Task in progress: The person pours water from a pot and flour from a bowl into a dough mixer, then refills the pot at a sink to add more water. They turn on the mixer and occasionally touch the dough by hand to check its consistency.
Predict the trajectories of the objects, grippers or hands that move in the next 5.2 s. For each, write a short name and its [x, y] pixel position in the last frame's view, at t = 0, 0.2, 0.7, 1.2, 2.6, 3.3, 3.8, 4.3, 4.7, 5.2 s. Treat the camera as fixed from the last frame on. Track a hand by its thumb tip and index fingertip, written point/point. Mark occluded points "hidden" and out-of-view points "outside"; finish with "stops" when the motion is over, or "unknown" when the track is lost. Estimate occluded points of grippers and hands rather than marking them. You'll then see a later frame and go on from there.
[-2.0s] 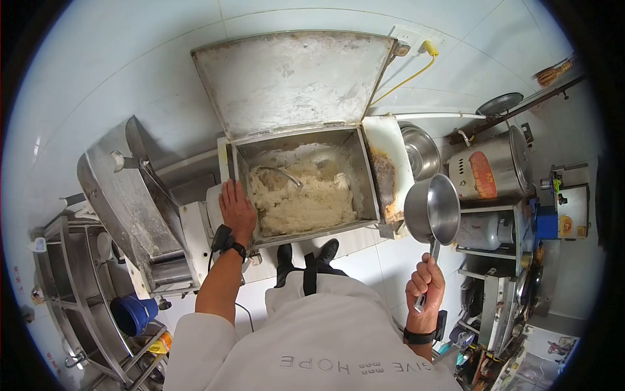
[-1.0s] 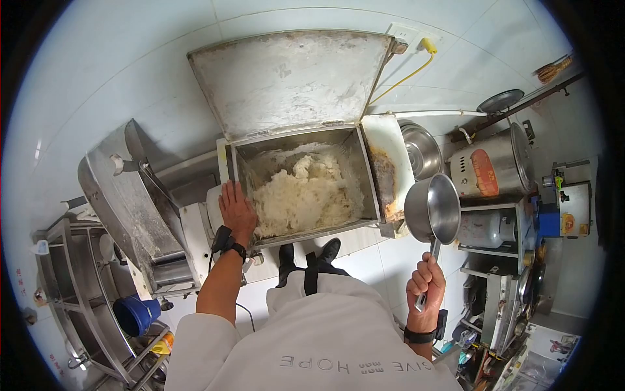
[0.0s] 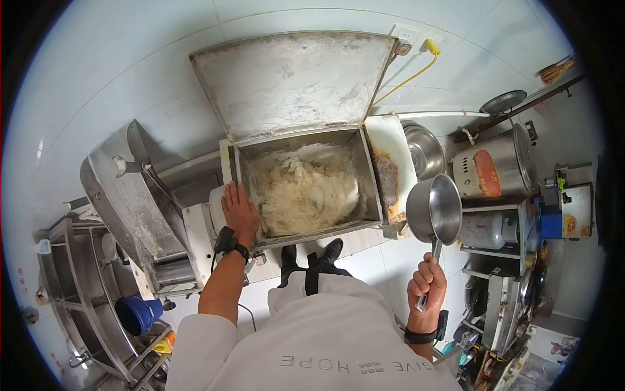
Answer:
steel saucepan with long handle: [435, 211] [434, 212] [433, 211] [434, 210] [432, 224] [430, 239] [393, 239] [185, 325] [100, 357] [75, 352]
right hand: [436, 258]/[429, 256] [436, 258]/[429, 256] [434, 258]/[429, 256] [435, 258]/[429, 256] [431, 275]/[425, 272] [429, 292]/[421, 290] [396, 300]/[387, 296] [238, 374]/[238, 367] [129, 384]/[135, 385] [89, 362]/[94, 366]

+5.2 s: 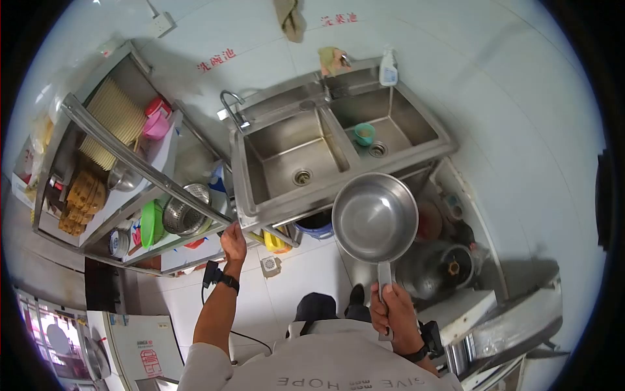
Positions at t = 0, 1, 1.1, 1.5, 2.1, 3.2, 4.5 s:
steel saucepan with long handle: [375, 219] [260, 108] [258, 108] [252, 109] [256, 109] [264, 117] outside
left hand: [238, 225]/[238, 223] [243, 119]/[242, 114] [243, 116]/[244, 114] [246, 126]/[247, 122] [246, 129]/[247, 121] [245, 124]/[244, 119] [431, 342]/[442, 337]
right hand: [386, 284]/[374, 291] [265, 129]/[263, 138] [262, 126]/[260, 135] [255, 126]/[254, 135] [258, 127]/[256, 136] [270, 138]/[265, 147] outside

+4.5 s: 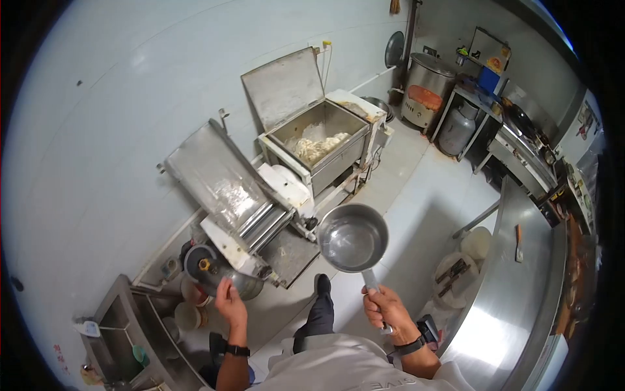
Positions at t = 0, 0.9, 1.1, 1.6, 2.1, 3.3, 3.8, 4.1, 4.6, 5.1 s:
steel saucepan with long handle: [353, 239] [391, 106] [375, 100] [338, 100] [341, 104] stops
left hand: [232, 288]/[225, 278] [302, 157]/[293, 153] [298, 155]/[289, 150] [291, 151]/[283, 146] stops
right hand: [370, 289]/[363, 295] [409, 130]/[407, 135] [394, 119]/[392, 124] [358, 114]/[360, 119] [363, 115]/[367, 118] [363, 112]/[366, 113] [365, 114]/[368, 115] stops

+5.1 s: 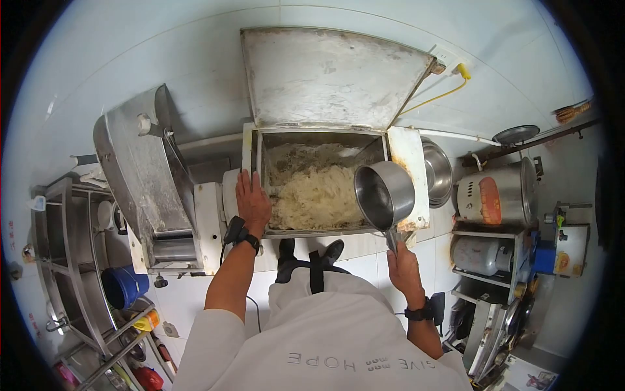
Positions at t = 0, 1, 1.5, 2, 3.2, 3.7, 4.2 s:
steel saucepan with long handle: [384, 195] [385, 199] [417, 201] [452, 261] [447, 181] [431, 175] [431, 175]
left hand: [261, 190]/[255, 174] [262, 190]/[255, 173] [262, 191]/[257, 173] [262, 190]/[256, 174] [279, 243]/[267, 228] [280, 253]/[268, 238] [262, 209]/[254, 194]
right hand: [389, 253]/[395, 250] [387, 260]/[393, 257] [414, 257]/[405, 259] [431, 289]/[428, 293] [443, 202]/[443, 208] [429, 195]/[429, 197] [435, 202]/[427, 205]

